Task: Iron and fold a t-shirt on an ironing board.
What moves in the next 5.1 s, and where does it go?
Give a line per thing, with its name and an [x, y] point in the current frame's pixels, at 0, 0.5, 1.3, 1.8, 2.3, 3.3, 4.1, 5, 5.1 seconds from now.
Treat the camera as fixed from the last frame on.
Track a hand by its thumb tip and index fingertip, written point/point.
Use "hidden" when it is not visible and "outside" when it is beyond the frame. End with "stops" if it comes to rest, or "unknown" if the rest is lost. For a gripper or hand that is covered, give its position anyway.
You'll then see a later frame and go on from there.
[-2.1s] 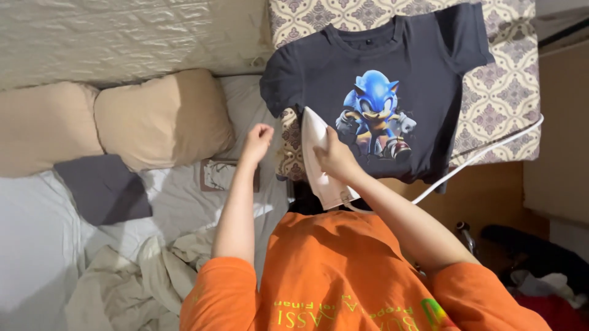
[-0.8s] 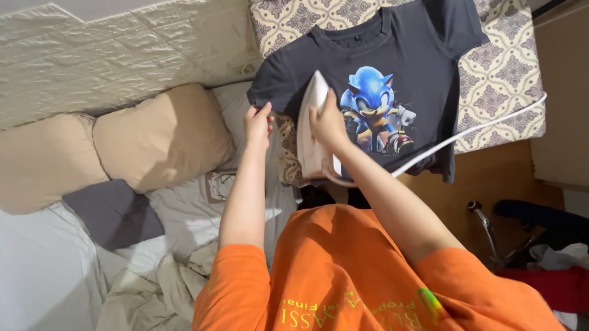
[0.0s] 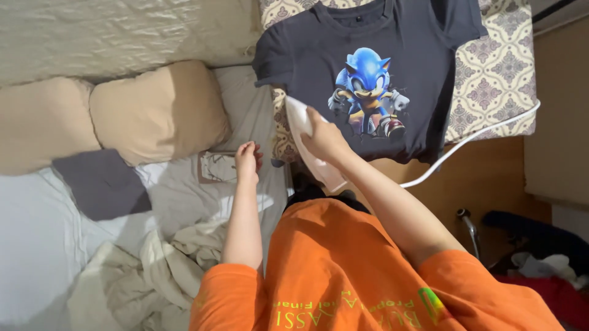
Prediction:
white clothes iron: [311, 145] [315, 159] [317, 151] [357, 165] [477, 166] outside outside outside outside
left hand: [252, 142]/[253, 141] [258, 150]/[259, 149] [260, 147]/[261, 147] [270, 135]/[272, 134] [306, 118]/[305, 116] [388, 85]/[383, 82] [400, 77]/[395, 74] [288, 138]/[279, 141] [293, 140]/[286, 140]
right hand: [303, 135]/[310, 106] [321, 137]/[329, 109] [314, 134]/[319, 106] [330, 154]/[333, 126] [418, 149]/[425, 141] outside outside [441, 122]/[444, 119] [439, 128]/[440, 128]

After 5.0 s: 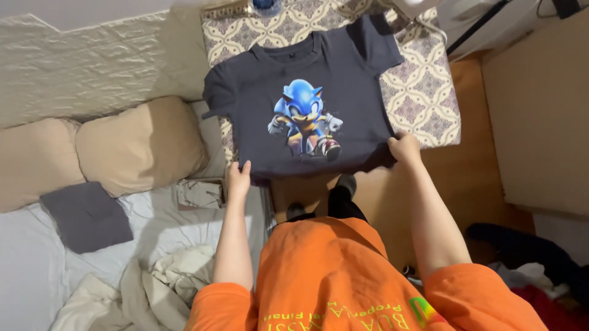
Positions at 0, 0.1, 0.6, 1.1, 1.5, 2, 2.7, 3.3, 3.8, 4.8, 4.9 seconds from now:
dark gray Sonic t-shirt: [306, 109] [308, 109] [307, 104] outside [300, 55] [297, 63] [312, 83] [318, 77] [313, 85] [316, 92] [314, 90]
white clothes iron: [414, 6] [414, 6] [414, 6] [414, 6] [414, 6] [414, 6] outside [423, 85] [406, 101] [358, 150] [347, 150]
left hand: [249, 161]/[241, 165] [252, 163]/[247, 164] [244, 156]/[252, 154] [197, 14]/[207, 2] [251, 132]/[242, 131] [240, 145]/[238, 146] [344, 135]/[343, 121] [295, 137]/[290, 130] [259, 148]/[243, 139] [262, 156]/[253, 153] [261, 156]/[253, 156]
right hand: [391, 140]/[394, 137] [390, 146]/[392, 145] [404, 135]/[398, 137] outside [388, 99]/[388, 98] [393, 111]/[396, 110] [412, 20]/[424, 8] [387, 85]/[398, 71] [393, 88]/[396, 80] [357, 141]/[359, 128] [346, 141]/[348, 130]

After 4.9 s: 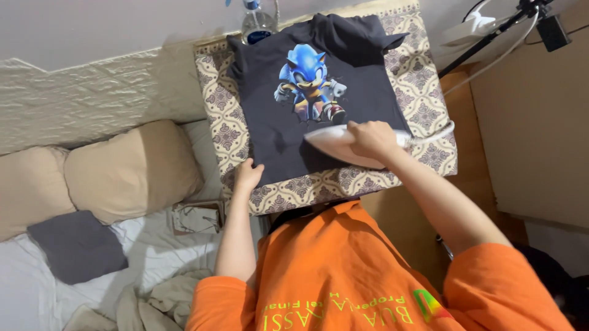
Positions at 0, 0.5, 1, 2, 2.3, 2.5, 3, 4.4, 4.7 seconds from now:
white clothes iron: [353, 145] [302, 145] [278, 138] [264, 142] [278, 156] [308, 154] [390, 126] [428, 42] [409, 32]
left hand: [263, 164]/[254, 165] [260, 167]/[255, 166] [259, 170]/[255, 169] [229, 164]/[228, 167] [234, 154]/[232, 157] [251, 147]/[250, 148] [283, 143]/[281, 144] [272, 140]/[262, 135] [254, 146]/[236, 142]
right hand: [347, 145]/[349, 134] [317, 139]/[315, 132] [296, 131]/[298, 123] [273, 138]/[276, 128] [289, 151]/[286, 146] [316, 150]/[315, 142] [394, 119]/[404, 113] [409, 77]/[428, 71] [394, 111]/[411, 105]

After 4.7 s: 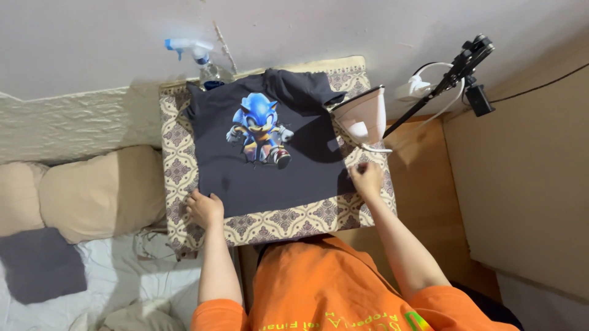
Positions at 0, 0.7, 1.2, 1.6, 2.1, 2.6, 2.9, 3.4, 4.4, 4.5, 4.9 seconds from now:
dark gray Sonic t-shirt: [267, 143] [225, 160] [140, 190] [174, 142] [262, 158] [254, 154] [247, 153] [252, 150] [259, 157] stops
left hand: [212, 195]/[196, 190] [145, 187]/[160, 179] outside [100, 6]/outside [282, 69]/[286, 76] [190, 167]/[183, 166] [180, 210]/[173, 213] [190, 230]/[191, 230] [189, 219]/[185, 221] [187, 218]/[182, 218] [201, 223]/[190, 228]
right hand: [350, 166]/[366, 162] [306, 184]/[291, 172] [263, 189]/[260, 186] [285, 194]/[274, 191] [334, 203]/[330, 208] [333, 192]/[340, 197] [327, 186]/[334, 184] [338, 182]/[337, 185] [337, 182]/[354, 171] [350, 186]/[366, 181] [339, 195]/[354, 195]

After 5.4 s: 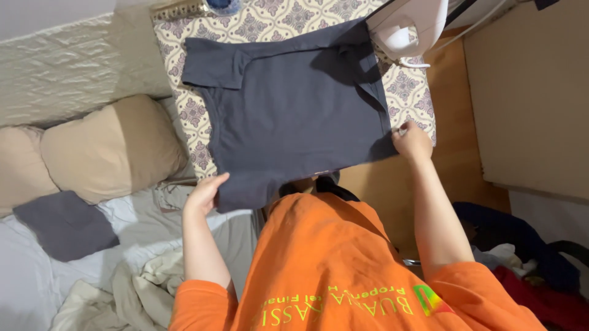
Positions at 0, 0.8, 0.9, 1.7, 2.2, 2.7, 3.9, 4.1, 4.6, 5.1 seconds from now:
dark gray Sonic t-shirt: [294, 109] [293, 105] [292, 105] [305, 104] [307, 109] [304, 108] [287, 94] [290, 96] [295, 96] [278, 89]
white clothes iron: [408, 29] [408, 29] [408, 29] [426, 12] outside outside stops
left hand: [226, 173]/[233, 178] [218, 154]/[207, 151] [229, 141]/[222, 137] [308, 73]/[307, 65] [326, 49]/[328, 23] [296, 57]/[292, 60] [221, 161]/[209, 168] [227, 177]/[219, 176] [243, 204]/[247, 205] [193, 127]/[206, 123]
right hand: [396, 131]/[397, 126] [385, 120]/[391, 114] [363, 117]/[363, 105] [418, 41]/[423, 36] outside [365, 58]/[370, 52] [374, 129]/[390, 131] [379, 137]/[390, 137] [392, 141]/[400, 135] [381, 100]/[374, 94]

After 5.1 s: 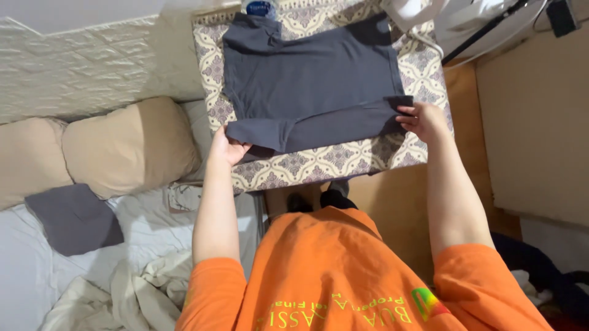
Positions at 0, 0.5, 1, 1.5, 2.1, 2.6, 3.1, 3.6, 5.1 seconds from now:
dark gray Sonic t-shirt: [313, 92] [309, 91] [312, 96] [321, 119] [322, 120] [326, 116] [329, 115] [331, 114] [334, 111]
left hand: [226, 123]/[239, 121] [215, 120]/[218, 121] [241, 161]/[236, 163] [257, 184]/[248, 184] [256, 181]/[252, 186] [256, 182]/[252, 183] [281, 194]/[268, 176] [283, 176]/[289, 173] [270, 155]/[269, 161]
right hand: [413, 109]/[406, 104] [413, 107]/[412, 105] [407, 130]/[404, 137] [418, 149]/[418, 158] [418, 153]/[421, 160] [313, 167]/[315, 156] [286, 172]/[289, 145] [296, 162]/[292, 155] [317, 149]/[323, 141]

